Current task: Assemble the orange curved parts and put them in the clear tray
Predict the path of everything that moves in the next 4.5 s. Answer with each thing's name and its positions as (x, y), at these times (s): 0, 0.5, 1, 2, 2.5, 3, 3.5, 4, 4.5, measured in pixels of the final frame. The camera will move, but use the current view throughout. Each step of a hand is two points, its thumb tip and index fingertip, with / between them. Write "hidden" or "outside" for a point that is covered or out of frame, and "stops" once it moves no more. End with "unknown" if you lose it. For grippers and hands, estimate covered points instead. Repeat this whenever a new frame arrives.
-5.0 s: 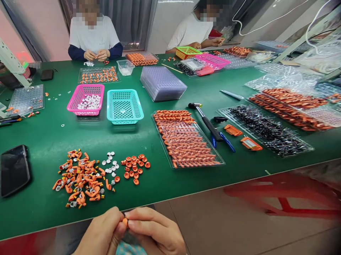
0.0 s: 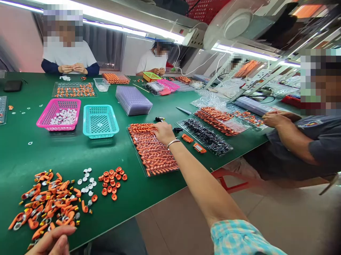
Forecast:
orange curved part with yellow tip: (84, 207) (84, 207) (86, 241) (95, 242) (100, 242) (102, 247) outside outside outside
right hand: (150, 129)/(151, 125) (99, 203)/(96, 204) (96, 234)/(84, 243) outside (99, 242)/(99, 243) (99, 246)/(91, 252) outside outside outside

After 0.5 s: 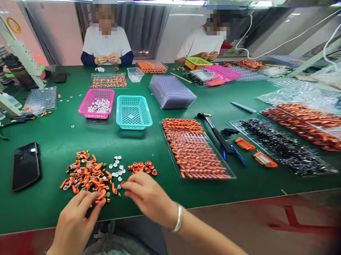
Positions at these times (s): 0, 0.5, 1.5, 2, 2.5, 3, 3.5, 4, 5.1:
orange curved part with yellow tip: (114, 189) (115, 213) (124, 216) (129, 218) (131, 223) (126, 238) outside (131, 242) (145, 202)
round orange cap: (119, 187) (119, 187) (119, 187) (119, 187) (119, 187) (119, 187) (119, 187) (119, 187) (125, 191)
left hand: (102, 203)/(102, 197) (109, 202)/(113, 198) (82, 227)/(87, 221) (125, 225)/(125, 223) (115, 225)/(117, 227) (126, 239)/(121, 239) (131, 254)/outside (115, 237)/(124, 251) (124, 194)/(125, 190)
right hand: (128, 186)/(125, 186) (126, 210)/(115, 213) (101, 230)/(99, 226) (130, 218)/(130, 218) (129, 221)/(122, 223) (130, 236)/(126, 239) (128, 249)/outside (137, 234)/(134, 242) (137, 198)/(138, 206)

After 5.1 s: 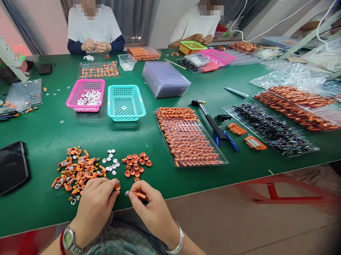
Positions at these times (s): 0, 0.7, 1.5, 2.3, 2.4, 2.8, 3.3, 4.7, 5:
orange curved part with yellow tip: (138, 195) (140, 195) (140, 195) (139, 214) (137, 213) (134, 213) (135, 214) (143, 205) (138, 211)
round orange cap: (117, 187) (117, 189) (117, 189) (117, 189) (117, 189) (117, 189) (117, 189) (122, 201) (120, 210)
small white round cap: (114, 172) hidden hidden (118, 206) (119, 209) (120, 213) (120, 215) (131, 204) (125, 208)
left hand: (117, 189)/(119, 185) (113, 172)/(112, 175) (110, 172)/(114, 176) (116, 208)/(121, 206) (118, 211)/(121, 209) (119, 213)/(123, 211) (115, 221)/(117, 210) (122, 203)/(127, 198) (122, 212)/(126, 209)
right hand: (130, 192)/(132, 200) (132, 191)/(135, 198) (132, 191)/(133, 199) (130, 213)/(129, 220) (129, 211)/(129, 219) (125, 213)/(127, 221) (125, 215)/(125, 220) (134, 202)/(135, 208) (129, 208)/(131, 215)

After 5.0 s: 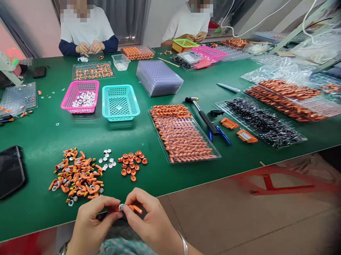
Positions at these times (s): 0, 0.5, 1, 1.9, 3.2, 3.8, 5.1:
orange curved part with yellow tip: (134, 208) (132, 212) (132, 212) (124, 218) (121, 220) (129, 225) (127, 230)
round orange cap: (117, 208) (117, 211) (118, 213) (120, 217) (123, 218) (127, 220) (124, 221)
left hand: (118, 210)/(122, 207) (117, 209)/(121, 210) (115, 210)/(122, 212) (127, 222)/(123, 213) (130, 226)/(123, 214) (112, 219)/(125, 217) (111, 225)/(122, 221)
right hand: (125, 206)/(128, 213) (125, 209)/(125, 215) (122, 213)/(127, 218) (124, 212)/(122, 215) (129, 222)/(122, 210) (128, 227)/(124, 214) (126, 229)/(126, 219)

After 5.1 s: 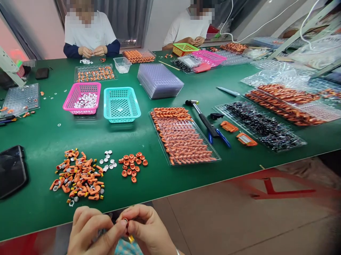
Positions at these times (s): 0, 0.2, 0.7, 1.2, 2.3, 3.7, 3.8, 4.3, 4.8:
orange curved part with yellow tip: (128, 230) (129, 231) (128, 230) (127, 229) (126, 224) (128, 219) (129, 221) (130, 224) (128, 228)
round orange cap: (125, 222) (125, 222) (125, 221) (125, 220) (126, 221) (122, 215) (122, 215) (122, 217) (122, 223)
left hand: (112, 225)/(123, 222) (114, 227)/(124, 224) (111, 223)/(121, 223) (110, 224)/(123, 221) (129, 226)/(121, 224) (121, 221)/(121, 224) (122, 221)/(120, 223) (123, 218)/(123, 213) (124, 221)/(130, 223)
right hand: (127, 229)/(126, 219) (128, 230)/(127, 220) (129, 229)/(126, 218) (125, 232)/(127, 220) (127, 226)/(127, 219) (120, 222)/(126, 220) (120, 221)/(126, 222) (123, 219)/(125, 224) (123, 219)/(122, 227)

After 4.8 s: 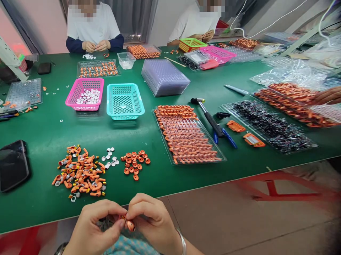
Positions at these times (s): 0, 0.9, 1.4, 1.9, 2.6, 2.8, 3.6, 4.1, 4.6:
orange curved part with yellow tip: (129, 225) (125, 215) (126, 214) (125, 215) (124, 218) (124, 218) (124, 219) (124, 222) (125, 227)
left hand: (125, 218)/(131, 220) (117, 212)/(123, 209) (118, 218)/(125, 212) (115, 216)/(129, 212) (126, 219)/(120, 245) (126, 219)/(119, 246) (127, 221)/(126, 239) (127, 229)/(128, 243) (126, 234)/(126, 243)
right hand: (125, 216)/(123, 223) (125, 220)/(124, 216) (126, 219)/(126, 214) (129, 218)/(124, 215) (130, 223)/(124, 220) (130, 223)/(124, 220) (130, 224)/(125, 219) (131, 227)/(125, 222) (130, 231)/(126, 228)

